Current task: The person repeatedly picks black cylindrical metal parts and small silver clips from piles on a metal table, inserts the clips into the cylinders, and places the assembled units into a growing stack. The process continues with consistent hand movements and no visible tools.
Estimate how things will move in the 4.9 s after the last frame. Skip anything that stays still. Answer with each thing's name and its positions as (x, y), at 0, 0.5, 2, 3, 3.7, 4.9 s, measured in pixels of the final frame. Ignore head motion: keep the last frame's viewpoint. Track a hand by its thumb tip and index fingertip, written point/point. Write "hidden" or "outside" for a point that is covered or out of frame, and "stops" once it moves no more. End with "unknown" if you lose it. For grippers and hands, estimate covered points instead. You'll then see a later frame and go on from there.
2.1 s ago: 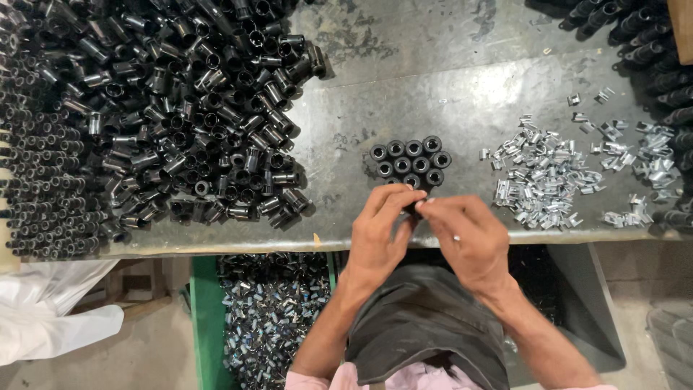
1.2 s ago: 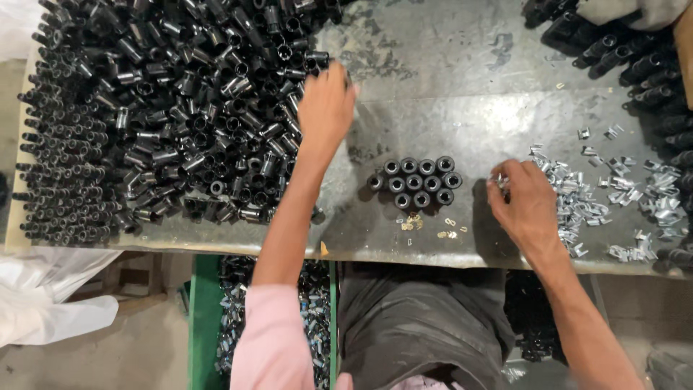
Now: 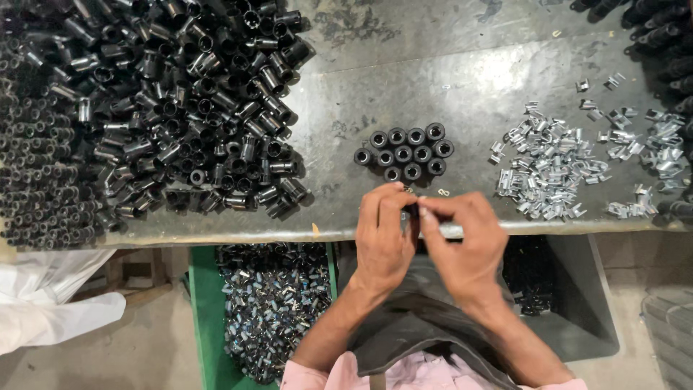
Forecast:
black cylinder: (410, 208) (399, 210) (388, 211) (387, 217) (371, 168) (371, 168)
black cylinder: hidden hidden hidden hidden (290, 117) (404, 218)
small silver clip: (418, 206) (404, 213) (397, 206) hidden hidden hidden
small silver clip: hidden hidden hidden hidden (513, 156) (410, 213)
left hand: (413, 211)/(406, 197) (398, 216)/(390, 202) (391, 219)/(387, 204) (394, 227)/(381, 210) (296, 136)/(289, 111) (402, 224)/(396, 205)
right hand: (423, 209)/(426, 197) (407, 222)/(412, 208) (412, 231)/(403, 212) (399, 250)/(395, 222) (506, 158)/(510, 155) (418, 218)/(417, 206)

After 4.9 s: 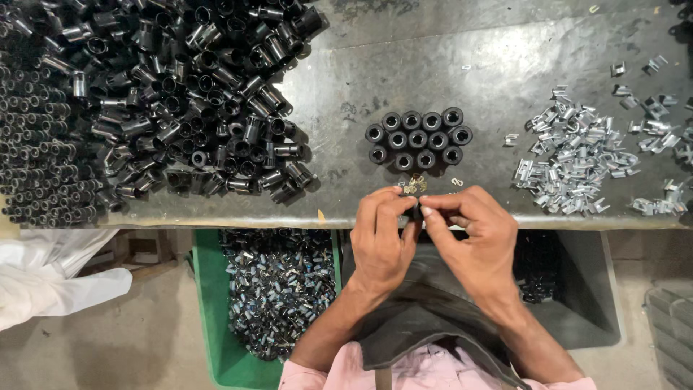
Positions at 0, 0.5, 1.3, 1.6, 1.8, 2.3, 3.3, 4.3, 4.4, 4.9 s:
black cylinder: (415, 210) (355, 147) (362, 154) (362, 154) (362, 154) (362, 154) (362, 154) (358, 162) (362, 160) (369, 155)
black cylinder: hidden hidden (380, 185) (401, 199) (400, 204) (406, 206) (390, 182) (370, 116) stops
small silver clip: (510, 140) (509, 141) (439, 188) (413, 195) (411, 204) hidden hidden hidden hidden hidden
left hand: (411, 215)/(406, 196) (361, 163)/(350, 133) (381, 196)/(375, 172) (402, 213)/(402, 187) (403, 218)/(396, 190) (410, 209)/(399, 198) (390, 196)/(377, 179) (359, 175)/(359, 150) (360, 170)/(359, 148) (277, 115)/(286, 95)
right hand: (429, 210)/(428, 197) (505, 151)/(509, 136) (446, 196)/(442, 180) (419, 202)/(418, 190) (415, 206)/(414, 196) (419, 211)/(420, 198) (422, 221)/(420, 194) (526, 125)/(538, 115) (523, 127)/(533, 123) (525, 136)/(535, 118)

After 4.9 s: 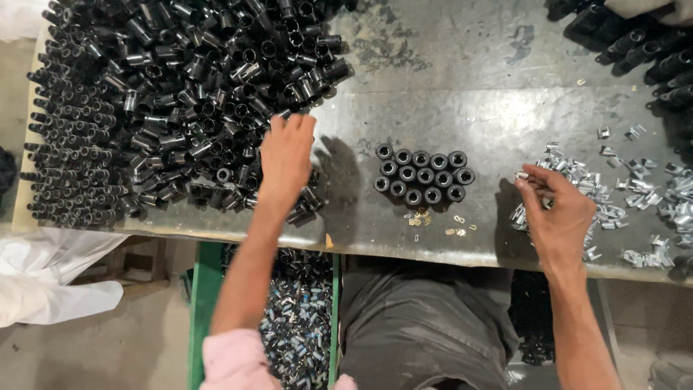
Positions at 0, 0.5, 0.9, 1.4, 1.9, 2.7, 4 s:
black cylinder: (295, 117) (381, 205) (416, 232) (414, 246) (408, 240) (370, 172) (370, 172)
black cylinder: hidden hidden hidden hidden hidden (282, 151) (354, 159)
small silver clip: (522, 175) (472, 219) (436, 237) (422, 245) hidden hidden hidden
left hand: (298, 147)/(308, 131) (379, 205)/(383, 184) (418, 248)/(416, 219) (412, 259)/(419, 228) (401, 252)/(413, 223) (300, 177)/(308, 162) (358, 170)/(360, 142)
right hand: (520, 184)/(528, 168) (477, 219)/(476, 209) (445, 241)/(443, 228) (437, 252)/(434, 240) (422, 247)/(418, 234) (522, 179)/(532, 174) (529, 186)/(536, 174)

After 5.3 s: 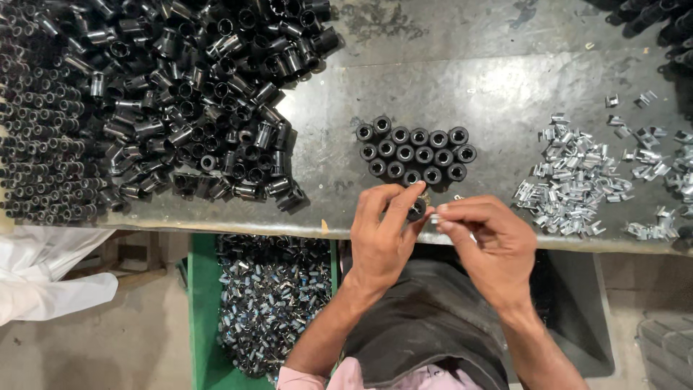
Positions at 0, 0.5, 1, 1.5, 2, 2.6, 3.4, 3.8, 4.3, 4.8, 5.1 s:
black cylinder: (415, 209) (425, 221) (423, 215) (405, 118) stops
black cylinder: hidden hidden hidden hidden (339, 46) (435, 206) (447, 193) (420, 211) (378, 105) stops
black cylinder: hidden hidden hidden hidden hidden hidden hidden hidden hidden (338, 78) (405, 184)
small silver clip: hidden hidden hidden hidden hidden (549, 118) (468, 193) hidden hidden hidden hidden
small silver clip: hidden hidden hidden hidden hidden hidden hidden hidden (527, 134) (533, 149) (430, 191)
left hand: (424, 214)/(418, 183) (422, 227)/(422, 203) (430, 224)/(421, 206) (420, 120)/(406, 118) (351, 57)/(343, 41) (434, 218)/(431, 191) (434, 206)/(440, 175) (419, 223)/(421, 193) (340, 108)/(360, 83) (347, 83)/(339, 53) (405, 193)/(403, 167)
right hand: (445, 221)/(443, 207) (441, 221)/(441, 210) (432, 241)/(433, 218) (532, 169)/(543, 166) (533, 180)/(539, 173) (550, 120)/(559, 113) (477, 193)/(472, 179) (425, 247)/(427, 213) (523, 133)/(527, 124) (532, 151)/(537, 139) (443, 195)/(439, 183)

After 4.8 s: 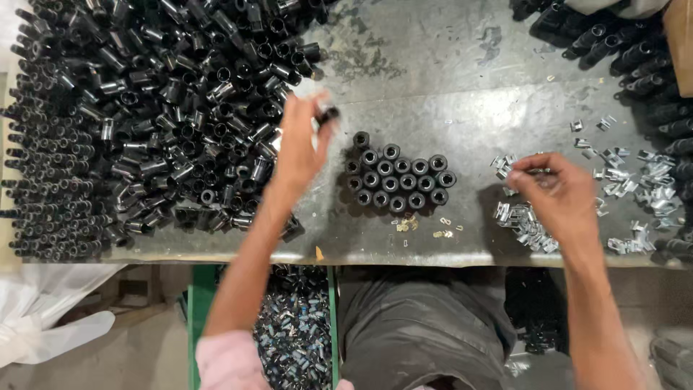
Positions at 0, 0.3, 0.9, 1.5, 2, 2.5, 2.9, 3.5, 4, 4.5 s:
black cylinder: (327, 116) (389, 209) (394, 226) (374, 236) (345, 156) stops
black cylinder: hidden hidden hidden hidden hidden (352, 169) (397, 220) (405, 222) (396, 237) (337, 172)
small silver clip: (510, 171) (416, 215) (415, 227) hidden hidden hidden hidden hidden hidden hidden
small silver clip: hidden hidden hidden hidden (496, 166) (491, 190) (435, 218) (432, 223) (409, 227) hidden
left hand: (335, 119)/(327, 94) (393, 217)/(388, 193) (394, 243)/(399, 212) (368, 241)/(372, 217) (308, 120)/(323, 103) (352, 183)/(352, 150) (400, 233)/(409, 199) (409, 236)/(402, 211) (400, 243)/(398, 221) (339, 190)/(334, 161)
right hand: (510, 174)/(513, 162) (428, 218)/(423, 207) (426, 235)/(422, 226) (413, 264)/(407, 230) (489, 169)/(492, 161) (493, 192)/(493, 185) (442, 224)/(442, 211) (438, 236)/(437, 221) (415, 239)/(411, 224) (501, 173)/(502, 167)

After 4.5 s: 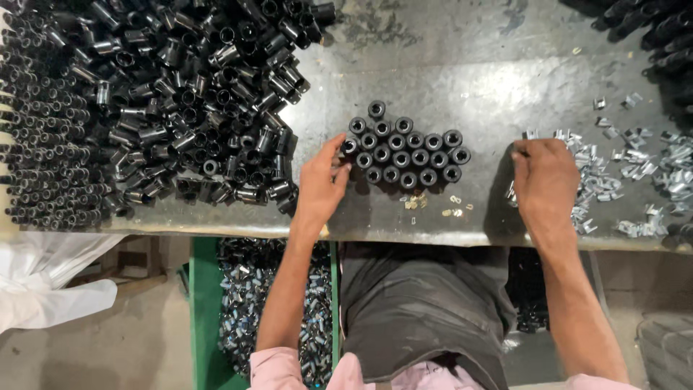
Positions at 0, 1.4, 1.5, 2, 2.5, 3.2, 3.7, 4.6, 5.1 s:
black cylinder: hidden (412, 209) (415, 211) (339, 165) (351, 152) stops
black cylinder: hidden hidden hidden hidden (281, 64) (412, 207) (360, 204) (349, 171) (349, 171)
black cylinder: hidden hidden hidden hidden hidden hidden hidden (381, 214) (397, 227)
small silver clip: hidden hidden hidden hidden (533, 133) (421, 201) hidden hidden hidden
left hand: (348, 165)/(343, 135) (412, 207)/(405, 199) (416, 212)/(412, 196) (350, 163)/(336, 150) (283, 93)/(291, 78) (407, 216)/(416, 187) (361, 215)/(357, 192) (385, 221)/(373, 200) (401, 231)/(389, 218)
right hand: (517, 152)/(518, 147) (428, 212)/(428, 202) (433, 209)/(433, 198) (500, 169)/(513, 156) (531, 139)/(535, 130) (430, 215)/(427, 201) (482, 201)/(496, 182) (420, 225)/(413, 214) (415, 227)/(412, 218)

